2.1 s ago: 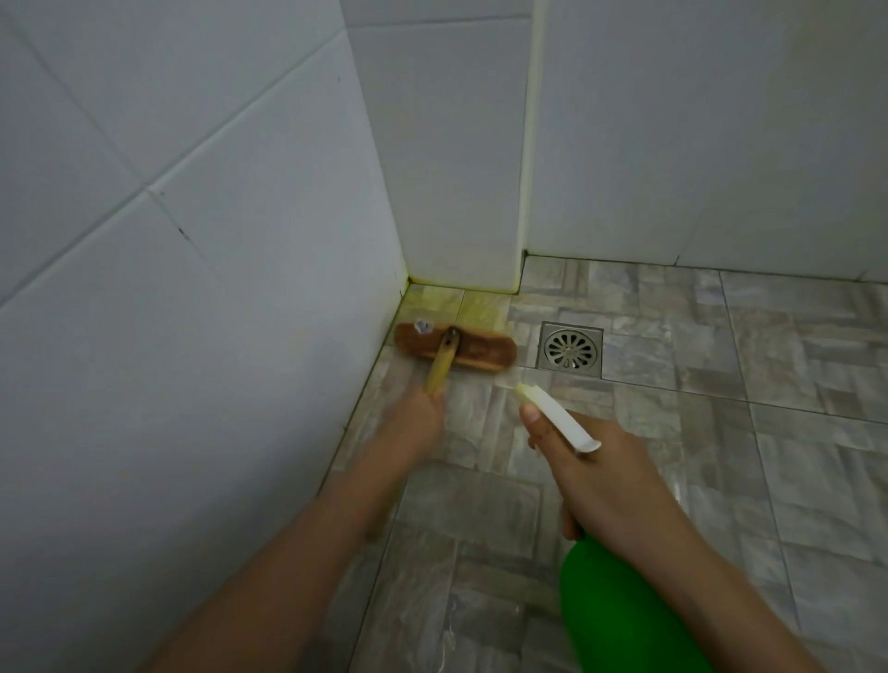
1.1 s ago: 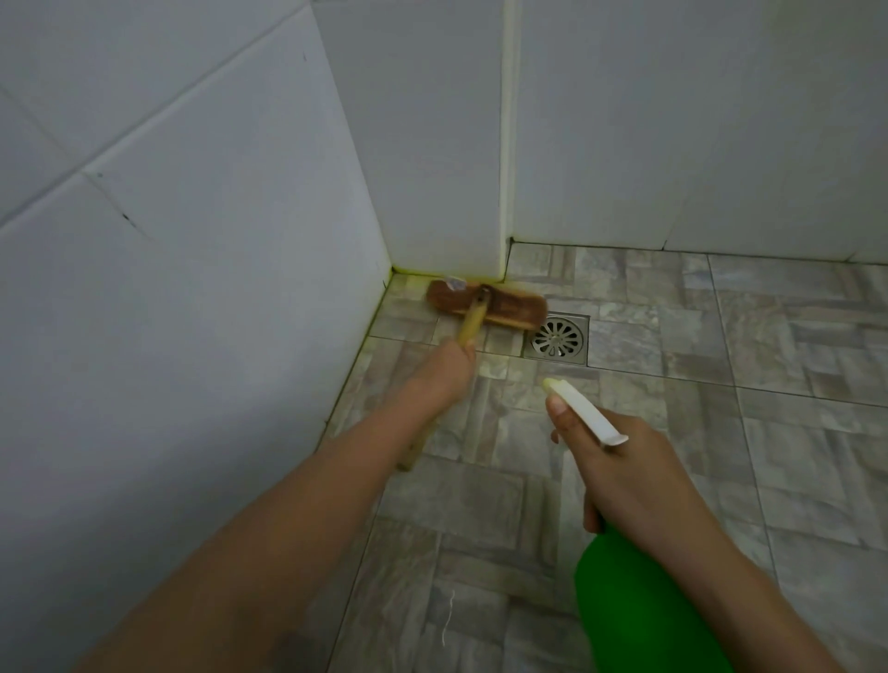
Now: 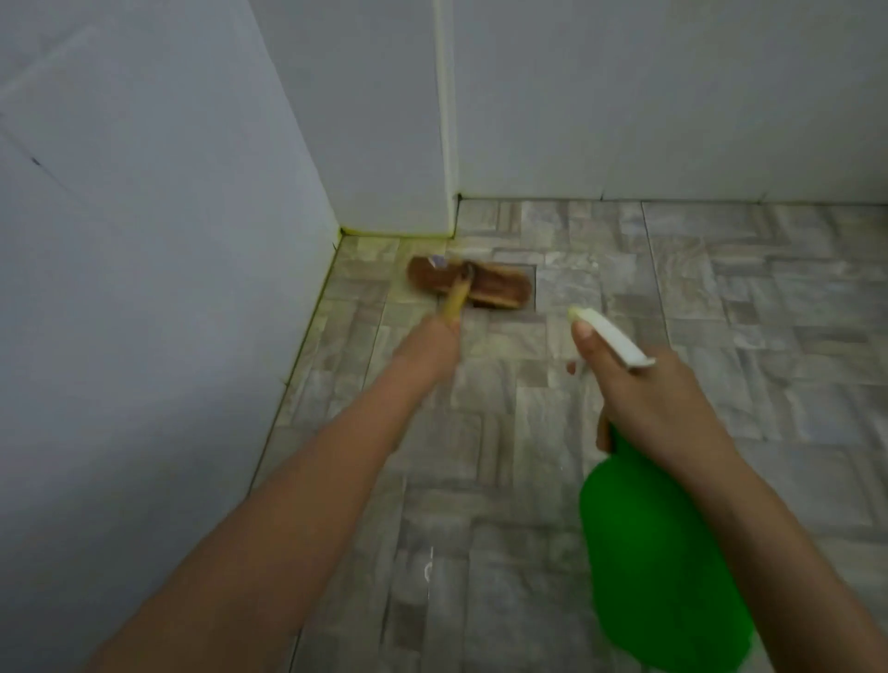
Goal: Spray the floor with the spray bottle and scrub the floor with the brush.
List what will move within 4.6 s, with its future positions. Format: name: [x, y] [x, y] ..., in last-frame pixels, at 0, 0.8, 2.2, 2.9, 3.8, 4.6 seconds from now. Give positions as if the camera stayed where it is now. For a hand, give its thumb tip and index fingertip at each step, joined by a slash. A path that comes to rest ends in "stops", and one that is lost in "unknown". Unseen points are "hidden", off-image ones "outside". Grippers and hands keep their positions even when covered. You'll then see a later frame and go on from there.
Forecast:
wooden scrub brush with handle: [462, 286] [533, 488] [546, 255] [505, 213] [428, 317] [398, 269]
green spray bottle with white trigger: [652, 520] outside [852, 577] [696, 476] [706, 560] [686, 539]
left hand: [458, 317]/[441, 335] [520, 569]/[501, 571] [539, 292]/[526, 308] [496, 235]/[482, 261] [419, 358]/[405, 380] [398, 313]/[389, 321]
right hand: [583, 315]/[581, 388] [737, 401]/[707, 468] [779, 347]/[739, 414] [630, 294]/[625, 360] [605, 341]/[608, 411] [595, 329]/[597, 398]

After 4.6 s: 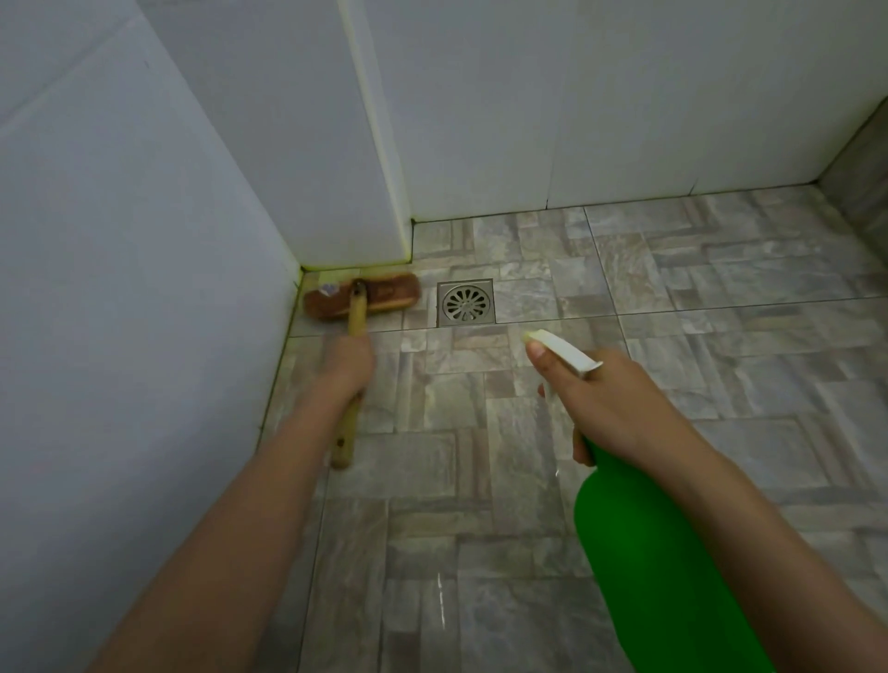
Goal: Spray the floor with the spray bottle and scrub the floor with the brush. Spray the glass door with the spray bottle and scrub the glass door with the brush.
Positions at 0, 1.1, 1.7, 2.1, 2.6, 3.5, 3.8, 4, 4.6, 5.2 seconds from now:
wooden scrub brush with handle: [358, 300] [590, 371] hidden hidden hidden hidden hidden hidden hidden hidden
green spray bottle with white trigger: [638, 525] [872, 472] hidden hidden hidden hidden hidden hidden hidden hidden
left hand: [363, 343]/[356, 351] [567, 399]/[543, 437] unknown
right hand: [532, 339]/[548, 402] [782, 252]/[765, 336] unknown

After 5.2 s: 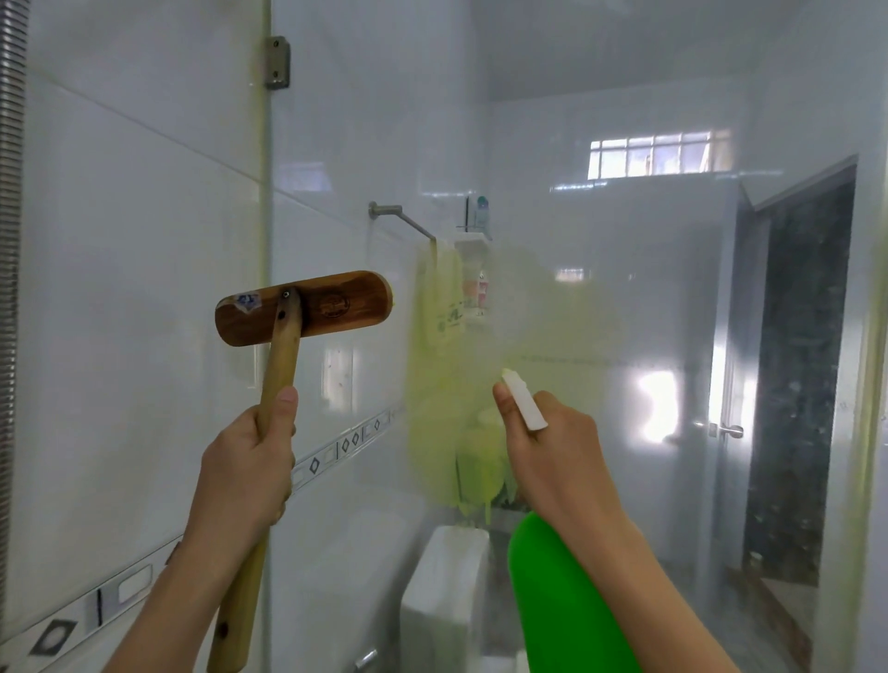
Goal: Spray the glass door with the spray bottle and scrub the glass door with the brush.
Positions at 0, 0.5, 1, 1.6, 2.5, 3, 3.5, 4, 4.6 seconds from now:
wooden scrub brush with handle: [287, 316] [326, 305] [451, 262] [431, 372] [361, 303] [395, 296] [375, 231] [336, 187] [459, 328]
green spray bottle with white trigger: [563, 572] [595, 545] [608, 520] [607, 517] [595, 528] [586, 479] [546, 461] [569, 485] [627, 507]
left hand: [290, 386]/[298, 435] [335, 380]/[339, 408] [445, 335]/[443, 355] [433, 448]/[428, 464] [367, 356]/[373, 389] [388, 345]/[384, 374] [374, 284]/[375, 315] [348, 230]/[354, 269] [457, 399]/[451, 423]
right hand: [501, 380]/[519, 433] [542, 358]/[560, 416] [574, 336]/[571, 384] [585, 311]/[563, 367] [543, 324]/[547, 385] [567, 289]/[559, 347] [551, 280]/[524, 344] [562, 299]/[538, 355] [631, 303]/[593, 371]

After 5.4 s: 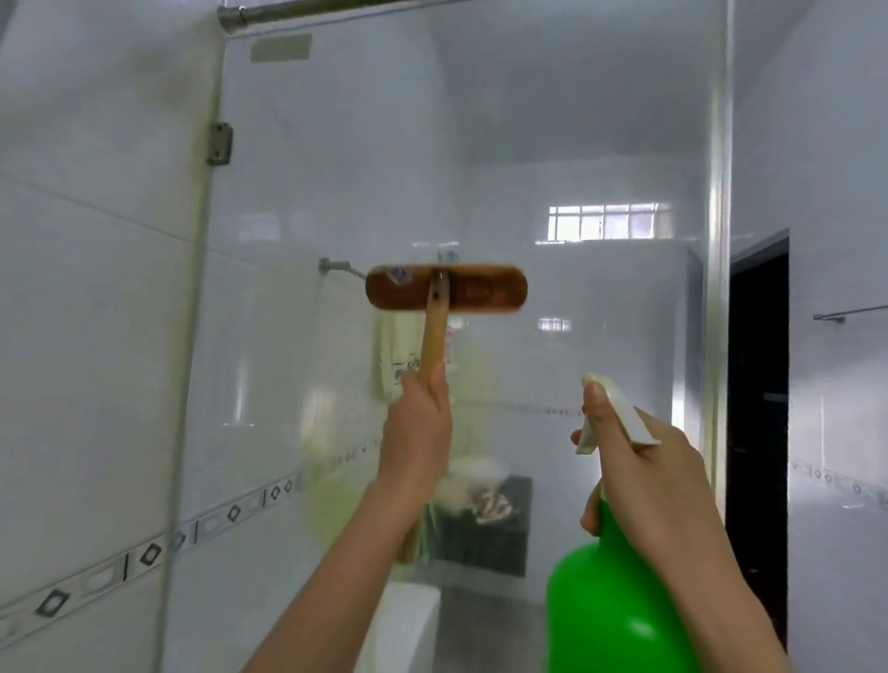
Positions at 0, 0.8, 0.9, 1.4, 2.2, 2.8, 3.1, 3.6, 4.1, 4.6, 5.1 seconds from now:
wooden scrub brush with handle: [438, 296] [544, 227] [574, 324] [553, 429] [339, 385] [279, 476] [272, 533] [239, 495] [248, 543] [329, 578] [367, 602]
green spray bottle with white trigger: [616, 590] [776, 610] [773, 619] [748, 652] [475, 580] [394, 618] outside outside outside outside outside
left hand: [441, 363]/[438, 391] [543, 289]/[529, 323] [572, 397]/[555, 423] [532, 500]/[510, 512] [326, 455]/[326, 480] [259, 546]/[264, 574] [249, 617]/[254, 647] [225, 571]/[230, 603] [237, 630]/[246, 662] outside outside
right hand: [598, 381]/[583, 447] [743, 359]/[704, 429] [739, 369]/[702, 440] [694, 393]/[660, 457] [455, 365]/[459, 429] [378, 412]/[391, 471] [366, 519]/[353, 568] [339, 577]/[326, 648] [365, 564]/[357, 617] [391, 566]/[382, 620] [438, 578]/[423, 634]

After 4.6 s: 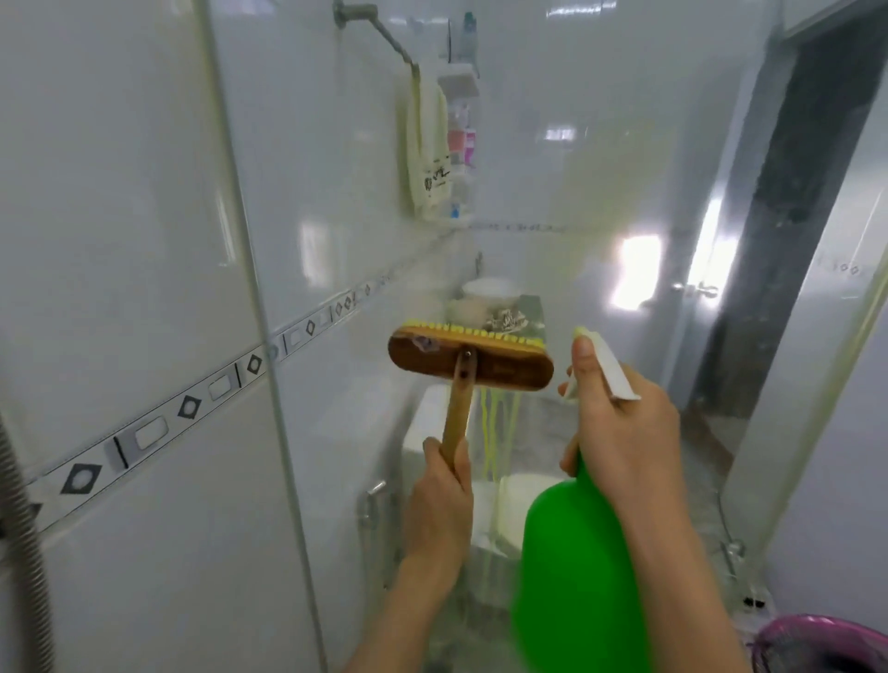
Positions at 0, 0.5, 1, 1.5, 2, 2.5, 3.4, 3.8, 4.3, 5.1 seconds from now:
wooden scrub brush with handle: [465, 366] [510, 383] [560, 348] [568, 277] [692, 138] [781, 178] [571, 216] [471, 160] [373, 121] [343, 201]
green spray bottle with white trigger: [577, 536] [640, 552] [730, 549] [800, 558] outside outside outside [754, 511] [675, 467] [600, 452]
left hand: [467, 441]/[457, 450] [516, 461]/[505, 470] [563, 423]/[544, 437] [586, 352]/[572, 377] [696, 233]/[664, 269] [786, 285]/[750, 308] [590, 307]/[575, 334] [483, 244]/[476, 282] [392, 206]/[395, 247] [349, 268]/[349, 308]
right hand: [591, 337]/[567, 390] [658, 342]/[620, 396] [747, 330]/[695, 389] [805, 321]/[750, 383] outside/[848, 389] outside outside/[834, 389] [742, 299]/[705, 362] [651, 300]/[613, 348] [584, 269]/[558, 317]

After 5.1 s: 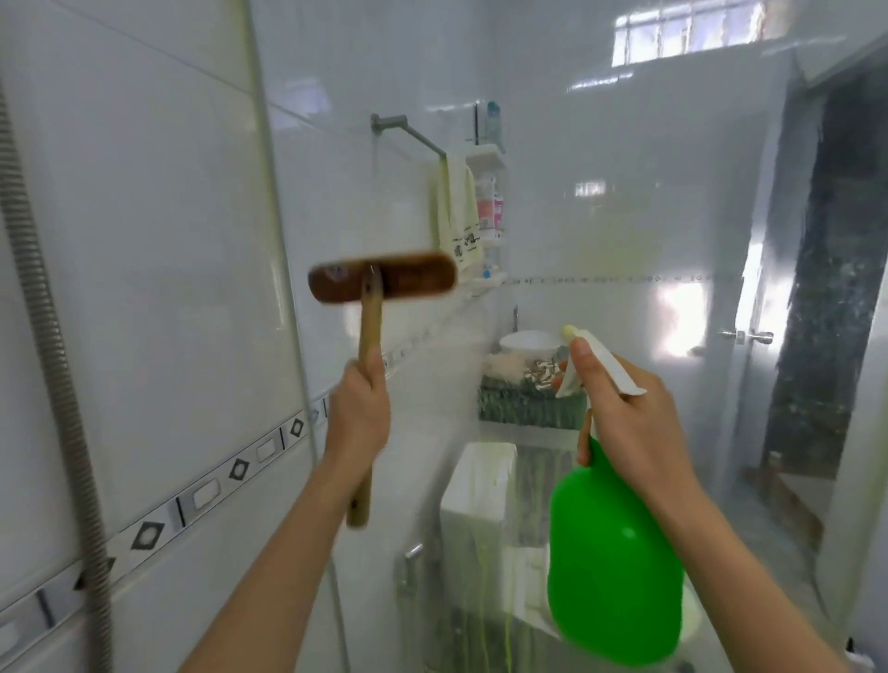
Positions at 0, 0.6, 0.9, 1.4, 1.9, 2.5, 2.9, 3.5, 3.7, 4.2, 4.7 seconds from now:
wooden scrub brush with handle: [372, 286] [352, 199] [407, 245] [431, 309] [428, 363] [506, 394] [582, 357] [645, 485] [662, 435] [742, 370] [505, 430]
green spray bottle with white trigger: [610, 520] [621, 529] [638, 518] [632, 526] [638, 563] [708, 621] [853, 654] outside outside outside outside
left hand: [376, 343]/[378, 376] [370, 263]/[379, 296] [414, 309]/[412, 339] [436, 377]/[438, 403] [435, 436]/[439, 460] [513, 474]/[512, 491] [594, 444]/[588, 465] [663, 574]/[642, 585] [686, 519]/[683, 547] [758, 463]/[748, 492] [527, 496]/[525, 527]
right hand: [581, 342]/[565, 385] [595, 345]/[572, 393] [610, 328]/[588, 376] [599, 337]/[582, 387] [598, 370]/[587, 420] [661, 408]/[645, 458] [788, 418]/[756, 468] outside/[859, 521] outside outside [869, 515]/[855, 574]

